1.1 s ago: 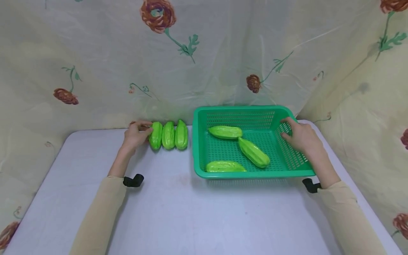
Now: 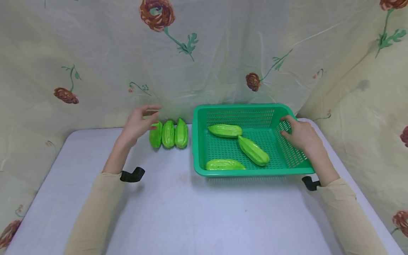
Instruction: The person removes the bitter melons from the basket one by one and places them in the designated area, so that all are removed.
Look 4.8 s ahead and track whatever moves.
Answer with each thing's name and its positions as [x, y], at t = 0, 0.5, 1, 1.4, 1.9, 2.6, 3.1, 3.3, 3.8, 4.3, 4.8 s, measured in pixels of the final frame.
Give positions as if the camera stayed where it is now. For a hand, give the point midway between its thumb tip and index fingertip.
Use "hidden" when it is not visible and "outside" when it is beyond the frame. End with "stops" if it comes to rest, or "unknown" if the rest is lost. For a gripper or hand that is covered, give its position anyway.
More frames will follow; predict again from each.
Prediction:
green bitter melon: [225, 165] [225, 165] [225, 165] [225, 165] [225, 165] [225, 165] [225, 165] [224, 166] [226, 164] [228, 161] [227, 156]
left hand: [168, 112] [205, 117] [229, 126] [243, 131] [247, 140] [244, 153] [241, 159] [241, 159] [241, 156] [243, 151] [242, 144]

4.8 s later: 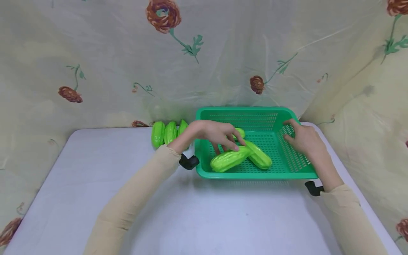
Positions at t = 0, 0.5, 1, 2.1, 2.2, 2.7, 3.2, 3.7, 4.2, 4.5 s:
green bitter melon: [230, 159] [229, 151] [206, 142] [149, 127] [146, 127] [144, 132] [141, 134] [141, 137] stops
left hand: [245, 147] [238, 136] [212, 126] [151, 118] [149, 119] [146, 123] [144, 124] [146, 126] stops

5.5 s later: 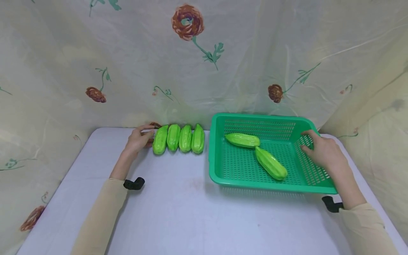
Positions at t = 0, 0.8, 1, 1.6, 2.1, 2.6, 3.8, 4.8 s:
left hand: [162, 129] [171, 120] [176, 121] [197, 126] [217, 130] [232, 128] [258, 130] [277, 135]

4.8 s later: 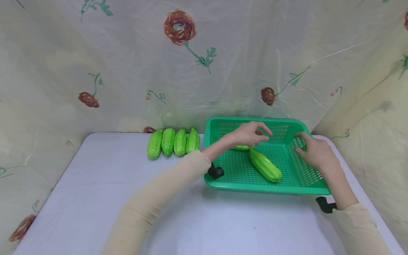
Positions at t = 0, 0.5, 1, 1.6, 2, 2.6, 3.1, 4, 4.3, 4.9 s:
green bitter melon: [266, 166] [266, 166] [266, 168] [266, 169] [266, 169] [267, 152] [253, 140] [179, 130] [160, 131] [138, 140]
left hand: [270, 137] [273, 145] [270, 158] [270, 162] [270, 161] [267, 145] [250, 133] [180, 127] [163, 128] [143, 136]

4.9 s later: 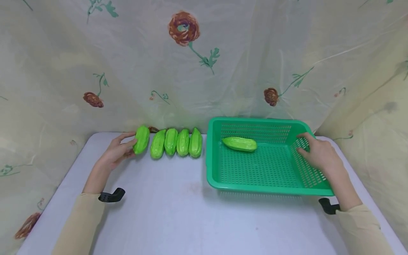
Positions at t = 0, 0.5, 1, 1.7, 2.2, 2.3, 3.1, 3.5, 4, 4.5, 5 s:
left hand: [146, 136] [150, 139] [149, 139] [149, 133] [178, 131] [184, 133] [223, 130] [235, 130] [253, 127] [261, 125] [260, 130]

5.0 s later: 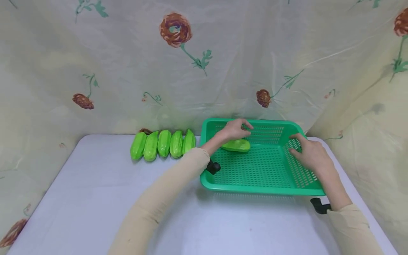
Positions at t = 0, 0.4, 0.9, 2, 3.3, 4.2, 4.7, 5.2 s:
green bitter melon: [235, 146] [234, 146] [231, 147] [239, 146] [196, 142] [136, 139] [120, 147] [124, 147]
left hand: [253, 131] [249, 138] [246, 141] [255, 136] [207, 125] [145, 120] [128, 130] [130, 132]

